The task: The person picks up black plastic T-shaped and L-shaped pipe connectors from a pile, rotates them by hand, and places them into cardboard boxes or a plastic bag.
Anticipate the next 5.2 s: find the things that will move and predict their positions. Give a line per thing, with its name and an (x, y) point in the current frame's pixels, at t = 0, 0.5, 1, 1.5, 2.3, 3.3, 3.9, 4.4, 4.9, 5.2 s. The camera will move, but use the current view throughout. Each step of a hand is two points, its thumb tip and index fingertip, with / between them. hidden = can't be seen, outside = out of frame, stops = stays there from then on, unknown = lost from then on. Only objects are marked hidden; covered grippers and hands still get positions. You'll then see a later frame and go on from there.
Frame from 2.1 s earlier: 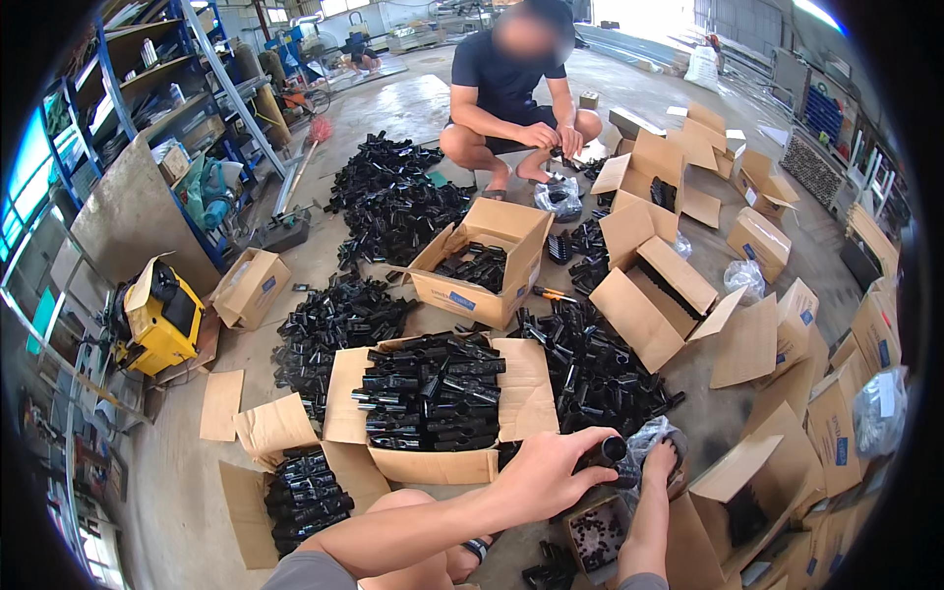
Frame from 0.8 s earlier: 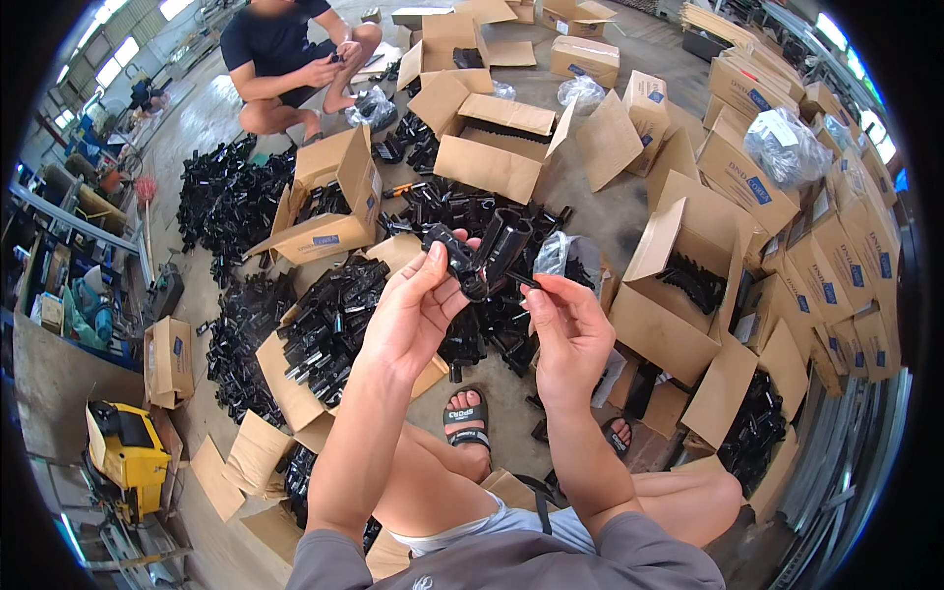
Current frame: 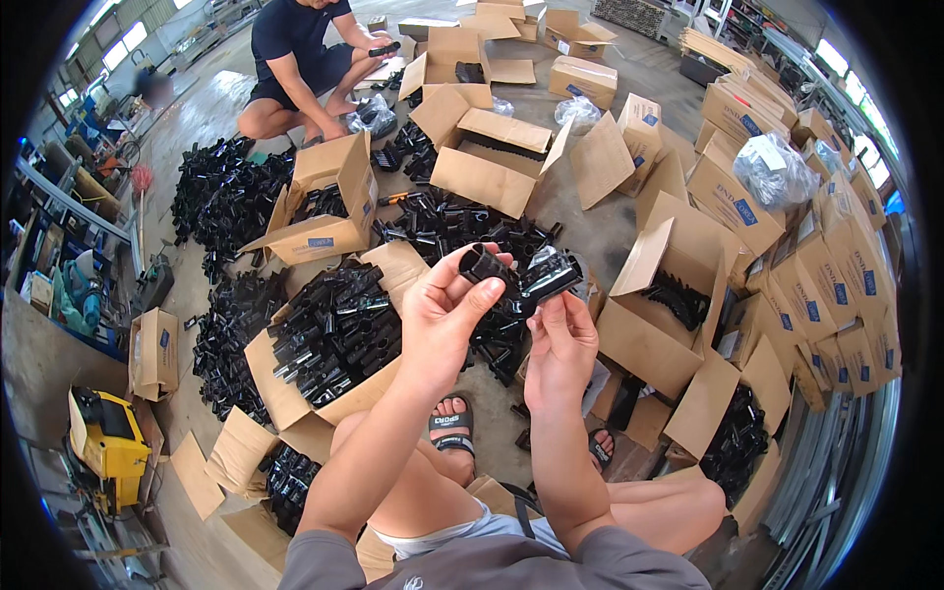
black angled pipe connector: (519, 280) (527, 304) (532, 325) (535, 326) (508, 309) (486, 297) (493, 283) stops
left hand: (498, 281)/(491, 247) (526, 333)/(528, 284) (519, 305)/(533, 308) (524, 305)/(535, 302) (494, 290)/(497, 282) (470, 284)/(471, 271) (478, 287)/(471, 263) (488, 290)/(480, 267) stops
right hand: (553, 300)/(553, 288) (552, 299)/(541, 294) (539, 319)/(540, 307) (559, 302)/(563, 294) (581, 356)/(582, 355) (569, 356)/(571, 352) (523, 298)/(527, 288) (512, 297)/(512, 287) stops

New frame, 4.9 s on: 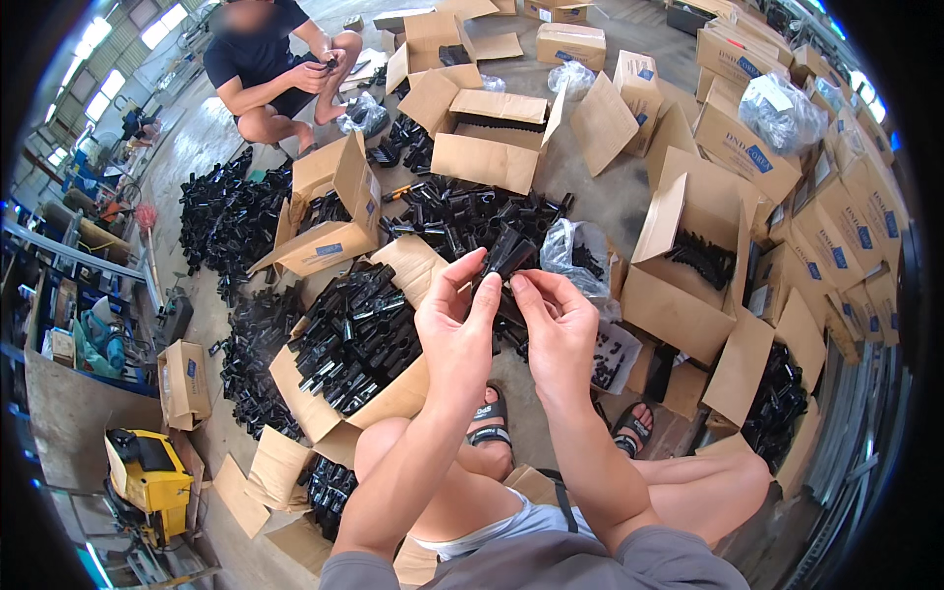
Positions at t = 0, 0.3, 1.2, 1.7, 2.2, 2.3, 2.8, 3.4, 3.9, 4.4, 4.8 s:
black angled pipe connector: (506, 265) (507, 265) (513, 270) (517, 267) (520, 270) (520, 267) (518, 266) (524, 267) (525, 268) (519, 263) (540, 289)
left hand: (496, 279)/(484, 255) (499, 278)/(485, 254) (511, 281)/(495, 255) (510, 281)/(496, 255) (513, 281)/(499, 255) (514, 280)/(501, 254) (509, 278)/(492, 251) (518, 283)/(504, 256) (518, 281)/(505, 254) (516, 278)/(500, 249) (543, 290)/(539, 269)
right hand: (520, 279)/(517, 273) (523, 277)/(520, 275) (534, 275)/(529, 280) (530, 287)/(529, 281) (543, 279)/(542, 275) (547, 278)/(539, 274) (540, 280)/(535, 273) (546, 280)/(545, 274) (542, 280)/(540, 276) (523, 306)/(526, 277) (556, 329)/(555, 297)

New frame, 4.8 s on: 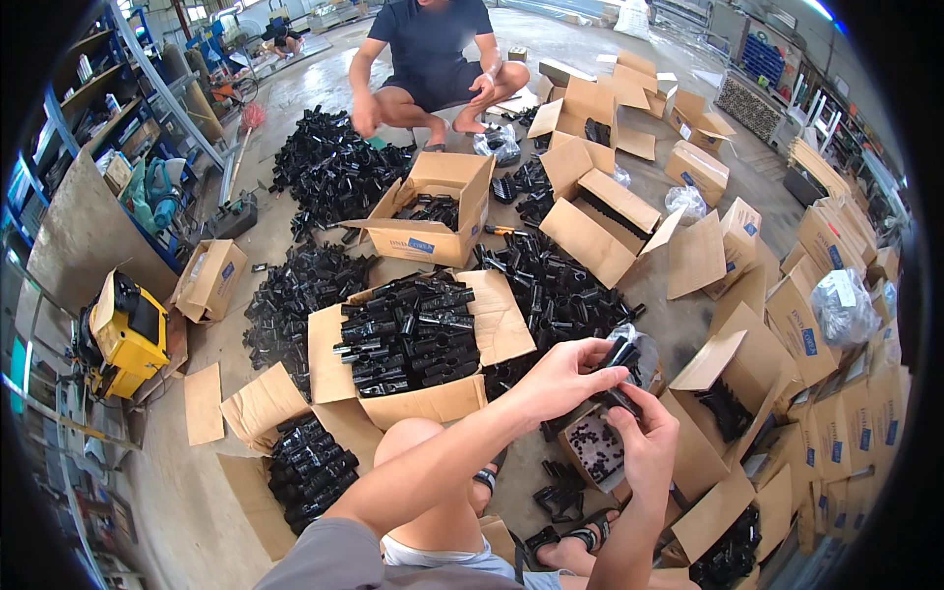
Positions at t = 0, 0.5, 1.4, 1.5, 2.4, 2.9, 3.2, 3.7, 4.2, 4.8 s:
black angled pipe connector: (617, 373) (628, 414) (598, 353) (579, 328) (588, 330) (576, 307) (589, 320) (596, 328) (596, 322) (623, 347)
small black bolt: hidden hidden hidden hidden hidden (634, 348) (584, 395) (623, 357) (612, 341) hidden
left hand: (623, 375)/(622, 357) (628, 419)/(629, 407) (594, 360)/(600, 335) (576, 335)/(578, 309) (587, 351)/(591, 308) (564, 287)/(572, 289) (565, 294)/(577, 297) (565, 302)/(580, 312) (564, 300)/(579, 303) (617, 372)/(625, 327)
right hand: (613, 410)/(621, 385) (631, 444)/(644, 413) (691, 370)/(680, 363) (674, 375)/(665, 373) (635, 354)/(636, 353) (636, 357)/(643, 338) (595, 405)/(592, 391) (625, 365)/(638, 356) (609, 348)/(622, 342) (632, 361)/(624, 350)

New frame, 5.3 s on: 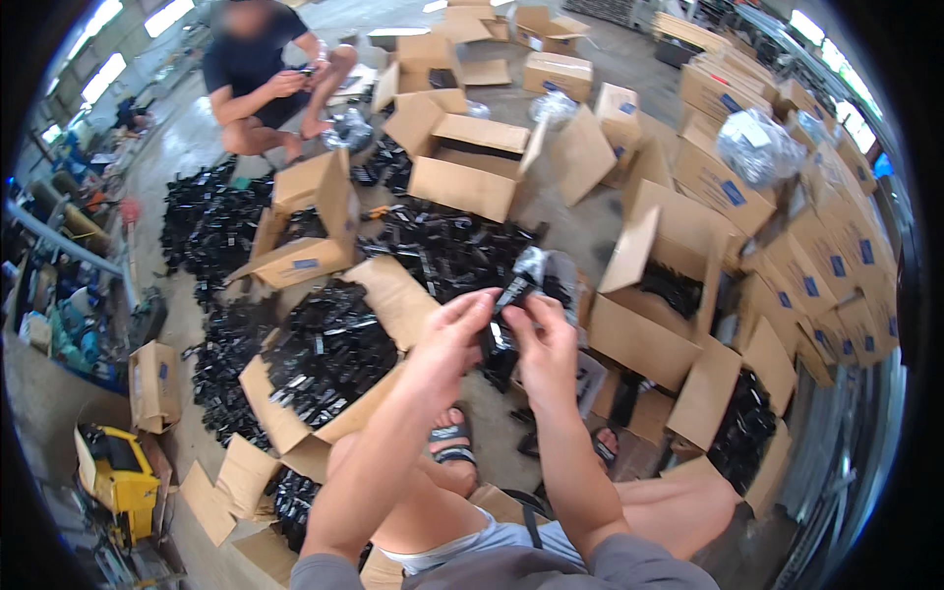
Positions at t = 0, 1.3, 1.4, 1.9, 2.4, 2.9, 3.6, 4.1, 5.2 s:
black angled pipe connector: (504, 313) (488, 312) (488, 310) (478, 302) (478, 291) (473, 286) (482, 282) (491, 283) (498, 293)
left hand: (485, 298)/(498, 294) (466, 301)/(474, 303) (465, 300)/(474, 302) (452, 294)/(456, 295) (463, 289)/(458, 275) (467, 296)/(456, 278) (476, 299)/(463, 279) (483, 301)/(470, 282) (490, 308)/(478, 286)
right hand: (503, 312)/(509, 294) (543, 371)/(543, 368) (543, 373)/(543, 368) (544, 353)/(547, 350) (508, 303)/(507, 288) (492, 301)/(496, 288) (498, 297)/(500, 287) (506, 296)/(500, 292) (514, 303)/(512, 296)

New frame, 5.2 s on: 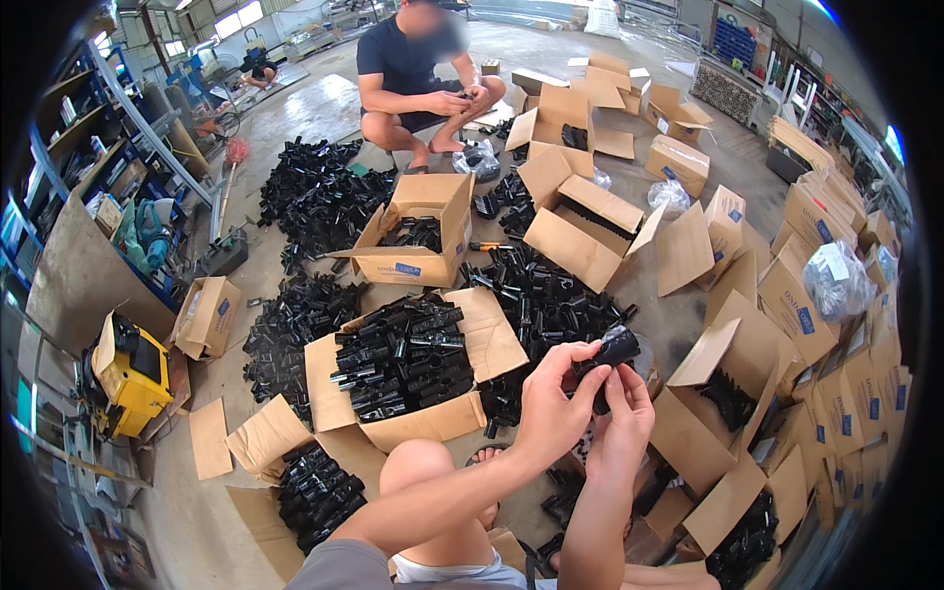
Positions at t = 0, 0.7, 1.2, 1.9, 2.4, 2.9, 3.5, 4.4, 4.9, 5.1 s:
black angled pipe connector: (608, 360) (613, 362) (616, 364) (617, 365) (614, 363) (618, 363) (611, 366) (610, 405) (680, 487) (769, 535)
left hand: (599, 370)/(595, 349) (605, 370)/(598, 347) (610, 375)/(603, 352) (609, 373)/(603, 352) (610, 372)/(605, 350) (612, 373)/(607, 351) (606, 373)/(604, 350) (599, 416)/(618, 379) (614, 434)/(633, 399) (610, 433)/(626, 402)
right hand: (618, 372)/(616, 366) (619, 373)/(611, 368) (623, 378)/(618, 372) (624, 374)/(618, 367) (622, 377)/(617, 371) (624, 377)/(621, 368) (628, 375)/(620, 363) (615, 420)/(587, 407) (705, 484)/(672, 477) (793, 522)/(771, 523)

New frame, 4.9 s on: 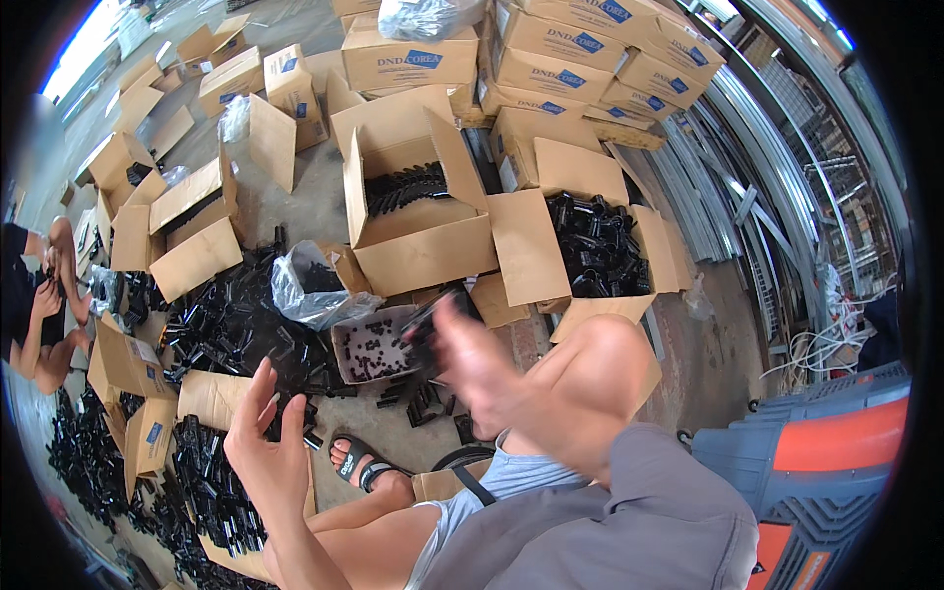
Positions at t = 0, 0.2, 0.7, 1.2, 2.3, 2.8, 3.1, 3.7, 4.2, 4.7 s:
black angled pipe connector: (432, 327) (597, 232) hidden hidden hidden hidden hidden hidden hidden hidden
black T-shaped connector half: hidden hidden hidden hidden hidden (306, 391) (261, 430) (200, 420) hidden hidden
left hand: (293, 402)/(267, 361) (288, 408)/(264, 372) (238, 407)/(227, 380) (198, 407)/(206, 405) (276, 404)/(257, 390) (294, 407)/(298, 372) (233, 402)/(251, 396) (166, 438)/(183, 405) (166, 482)/(173, 446) (156, 474)/(162, 441)
right hand: (450, 297)/(417, 328) (607, 199)/(585, 220) (633, 197)/(621, 207) (406, 385)/(417, 377) (391, 380)/(388, 376) (320, 345)/(319, 330) (369, 303)/(365, 287) (454, 418)/(460, 406) (445, 388)/(445, 381) (460, 396)/(460, 382)

